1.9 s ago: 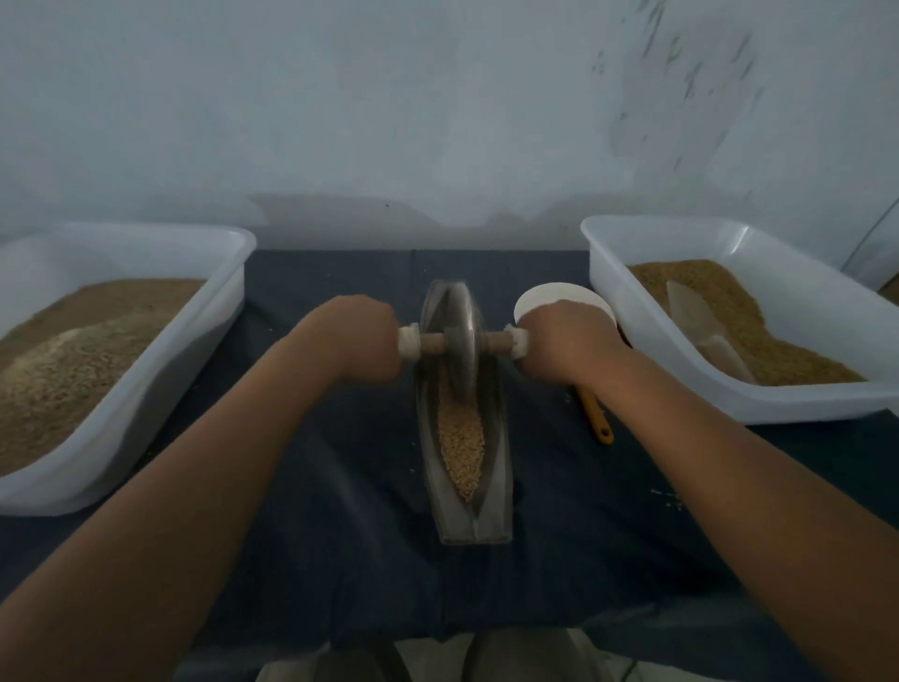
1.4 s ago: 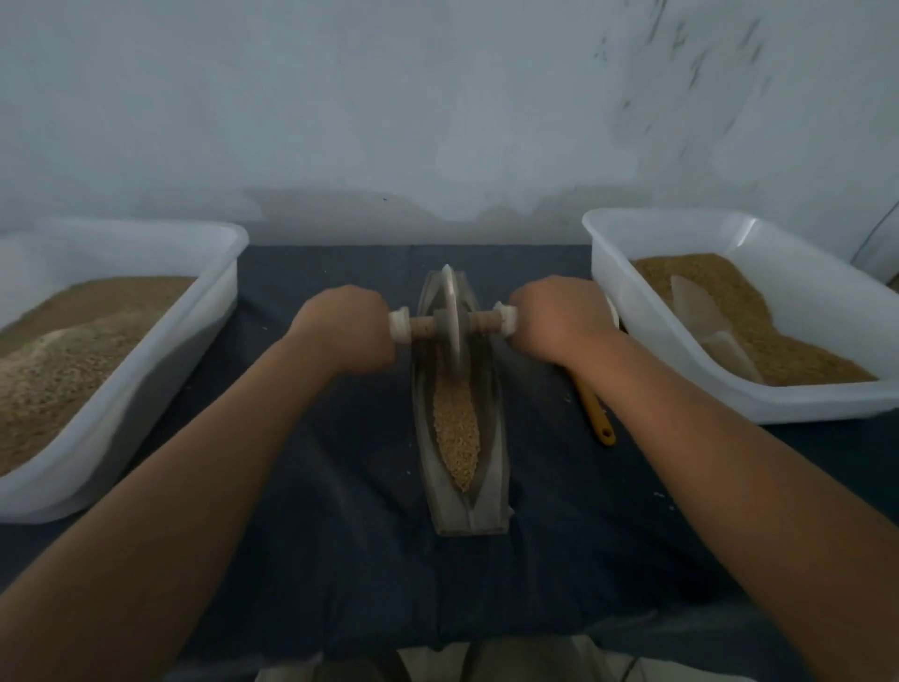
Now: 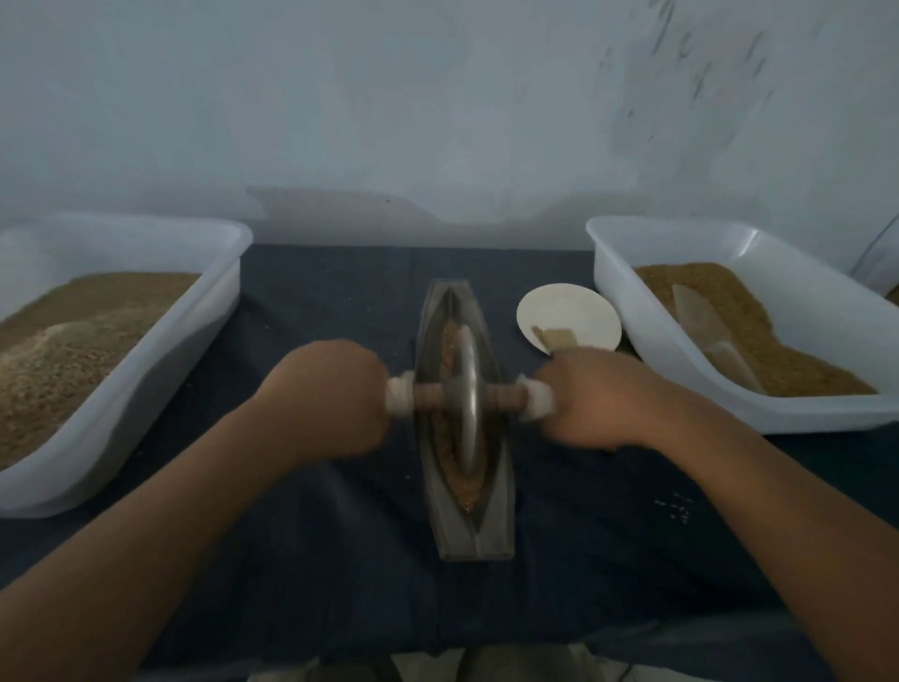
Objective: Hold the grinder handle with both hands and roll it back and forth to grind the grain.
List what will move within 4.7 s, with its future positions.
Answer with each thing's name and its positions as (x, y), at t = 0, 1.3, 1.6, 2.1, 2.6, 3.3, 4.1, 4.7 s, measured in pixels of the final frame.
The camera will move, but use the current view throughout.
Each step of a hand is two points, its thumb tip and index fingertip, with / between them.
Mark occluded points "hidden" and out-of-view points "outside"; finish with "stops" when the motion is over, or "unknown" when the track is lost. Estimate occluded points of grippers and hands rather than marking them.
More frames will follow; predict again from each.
metal grinding wheel with wooden axle handle: (466, 397) (473, 421) (462, 338) (458, 363) (463, 392) (459, 346) (455, 333) (450, 338)
left hand: (372, 408)/(348, 411) (367, 430)/(341, 427) (393, 353)/(373, 347) (378, 386)/(357, 385) (374, 409)/(350, 405) (385, 366)/(362, 363) (392, 353)/(370, 350) (394, 359)/(368, 360)
right hand: (538, 415)/(560, 422) (549, 445)/(578, 450) (514, 333)/(539, 352) (515, 355)/(539, 372) (530, 398)/(557, 407) (511, 340)/(535, 357) (509, 324)/(531, 342) (511, 333)/(531, 343)

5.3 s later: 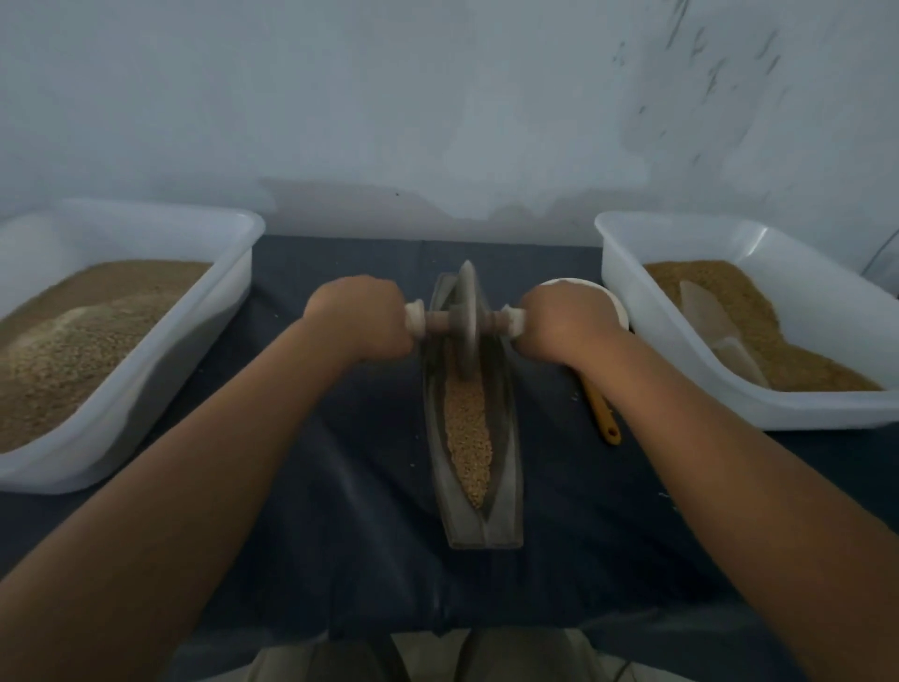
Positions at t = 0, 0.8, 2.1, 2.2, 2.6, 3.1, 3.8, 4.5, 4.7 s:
metal grinding wheel with wooden axle handle: (466, 321) (467, 372) (465, 361) (469, 337) (477, 366) (463, 346) (461, 382) (472, 384) (472, 335)
left hand: (408, 336)/(387, 331) (382, 395)/(360, 385) (407, 379)/(370, 379) (412, 351)/(379, 349) (402, 375)/(382, 374) (396, 367)/(378, 361) (381, 416)/(358, 414) (376, 404)/(354, 400) (400, 351)/(375, 343)
right hand: (514, 322)/(533, 336) (530, 400)/(551, 397) (524, 370)/(541, 380) (510, 343)/(531, 359) (529, 391)/(545, 403) (524, 364)/(536, 369) (534, 382)/(552, 391) (537, 386)/(572, 401) (526, 336)/(549, 352)

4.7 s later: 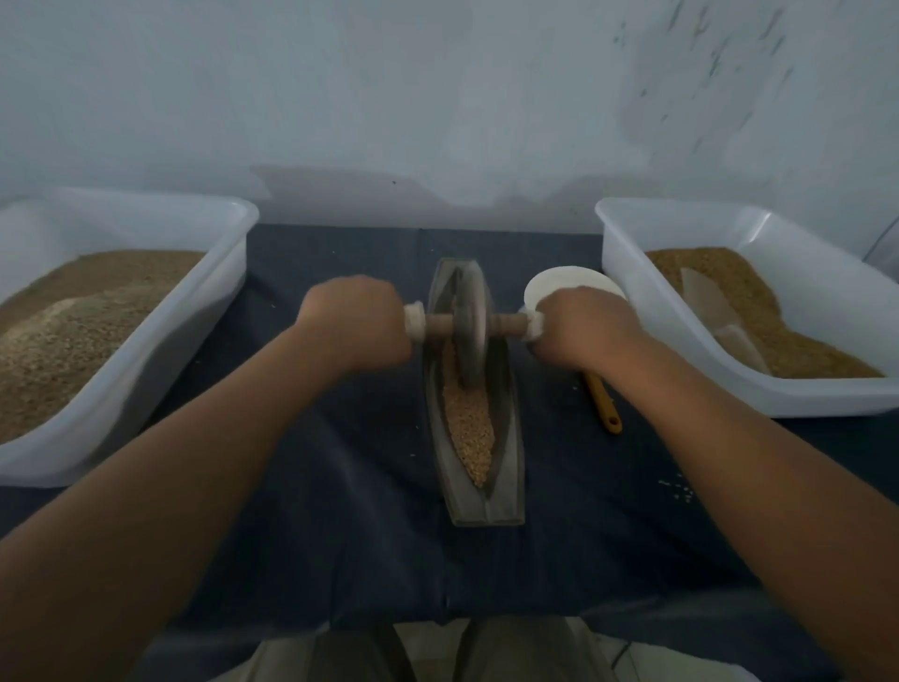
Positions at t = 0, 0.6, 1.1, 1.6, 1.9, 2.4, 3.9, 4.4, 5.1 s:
metal grinding wheel with wooden axle handle: (472, 325) (471, 329) (471, 365) (465, 386) (466, 304) (467, 331) (478, 354) (462, 314) (466, 362)
left hand: (399, 341)/(374, 333) (398, 339)/(376, 333) (378, 384)/(355, 379) (370, 420)/(344, 413) (402, 323)/(379, 318) (398, 345)/(370, 341) (393, 377)/(377, 368) (395, 341)/(374, 338) (379, 386)/(354, 385)
right hand: (526, 325)/(549, 341) (524, 336)/(550, 352) (533, 370)/(565, 384) (548, 390)/(576, 398) (520, 305)/(543, 319) (521, 327)/(549, 348) (526, 365)/(553, 380) (512, 303)/(545, 320) (537, 373)/(561, 380)

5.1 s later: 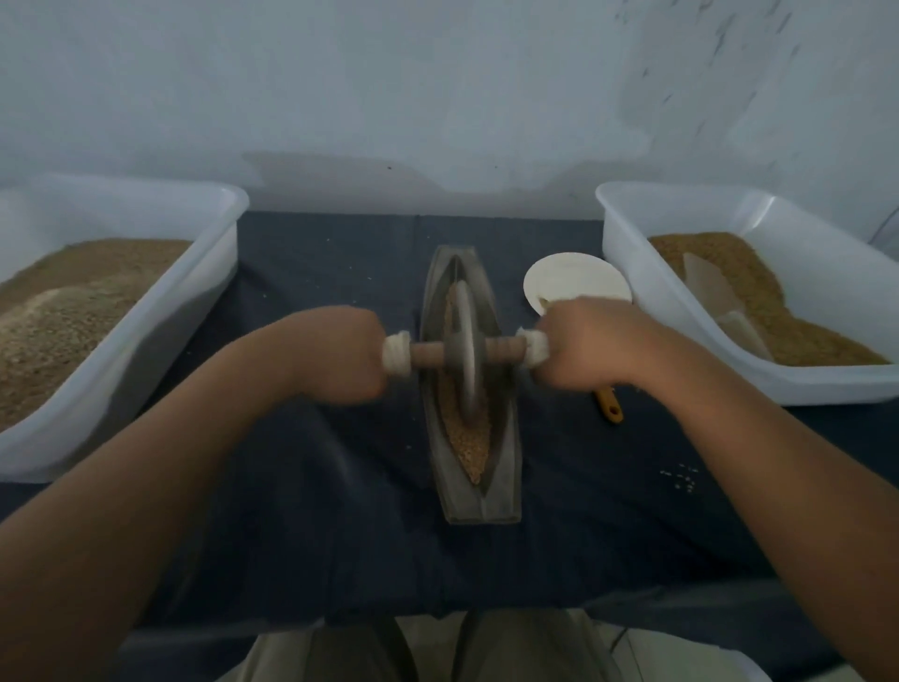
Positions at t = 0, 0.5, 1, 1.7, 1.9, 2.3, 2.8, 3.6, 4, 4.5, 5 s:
metal grinding wheel with wooden axle handle: (464, 352) (464, 310) (463, 285) (457, 293) (478, 374) (464, 293) (457, 295) (476, 339) (456, 287) (466, 319) (474, 357)
left hand: (374, 377)/(348, 376) (389, 331)/(368, 324) (397, 300)/(368, 299) (387, 315)/(365, 312) (360, 389)/(338, 383) (391, 310)/(370, 307) (381, 321)/(362, 319) (378, 350)/(359, 348) (391, 302)/(368, 303) (385, 333)/(362, 332) (379, 367)/(349, 367)
right hand: (537, 362)/(561, 369) (517, 303)/(544, 323) (517, 284)/(543, 302) (522, 296)/(545, 307) (554, 407)/(565, 409) (518, 289)/(545, 307) (516, 285)/(543, 302) (542, 365)/(561, 374) (528, 294)/(543, 303) (526, 322)/(550, 341) (540, 381)/(564, 388)

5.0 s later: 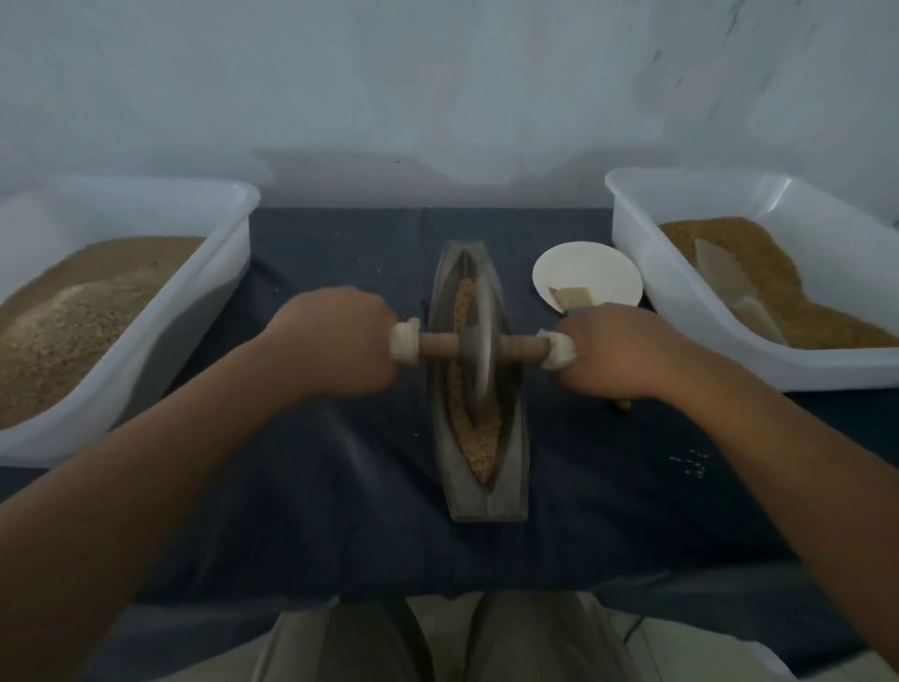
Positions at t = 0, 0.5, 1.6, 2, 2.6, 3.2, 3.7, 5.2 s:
metal grinding wheel with wooden axle handle: (482, 346) (481, 366) (479, 358) (471, 286) (475, 284) (466, 286) (467, 287) (476, 366)
left hand: (389, 356)/(359, 357) (378, 381)/(349, 376) (382, 374)/(360, 370) (406, 305)/(385, 305) (409, 294)/(388, 296) (406, 304)/(382, 302) (407, 299)/(379, 307) (375, 383)/(349, 386)
right hand: (548, 369)/(572, 376) (556, 379)/(578, 390) (549, 383)/(577, 388) (522, 280)/(550, 299) (522, 277)/(551, 303) (524, 283)/(550, 294) (522, 287)/(552, 299) (562, 367)/(591, 375)

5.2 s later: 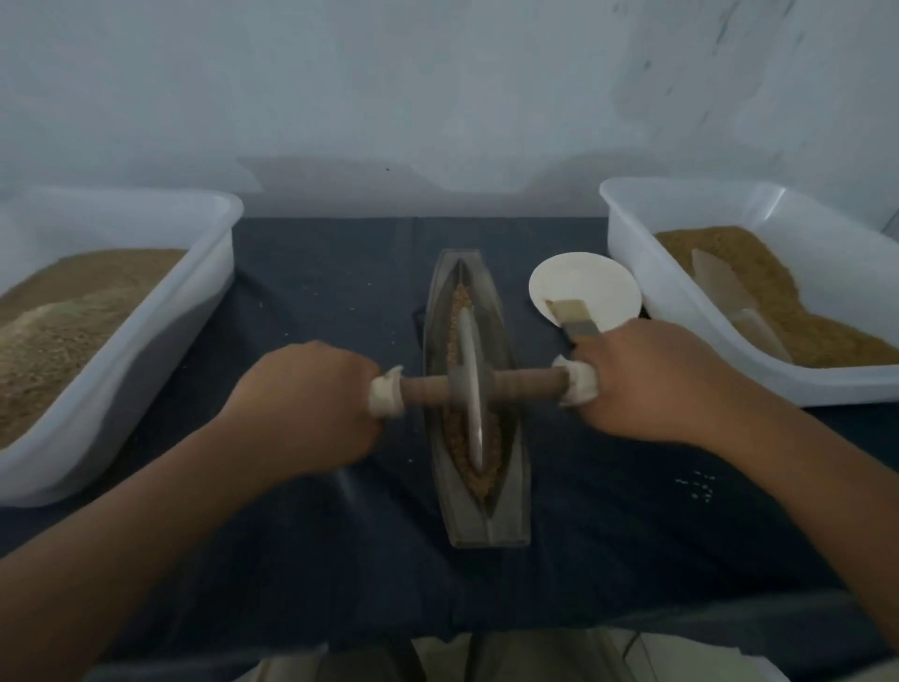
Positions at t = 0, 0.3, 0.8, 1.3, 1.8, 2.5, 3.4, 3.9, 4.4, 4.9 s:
metal grinding wheel with wooden axle handle: (472, 387) (470, 289) (466, 315) (475, 365) (479, 392) (484, 363) (470, 302) (476, 284) (483, 328) (487, 380)
left hand: (366, 406)/(338, 409) (395, 303)/(372, 307) (394, 328)/(368, 337) (384, 375)/(350, 382) (372, 402)/(348, 400) (388, 371)/(360, 371) (400, 319)/(378, 326) (407, 289)/(382, 300) (400, 327)/(377, 331) (385, 384)/(355, 381)
right hand: (562, 386)/(592, 395) (541, 285)/(562, 312) (538, 303)/(569, 329) (550, 361)/(579, 376) (569, 399)/(612, 413) (555, 375)/(583, 388) (539, 296)/(561, 313) (536, 294)/(553, 306) (535, 326)/(561, 350) (557, 392)/(593, 410)

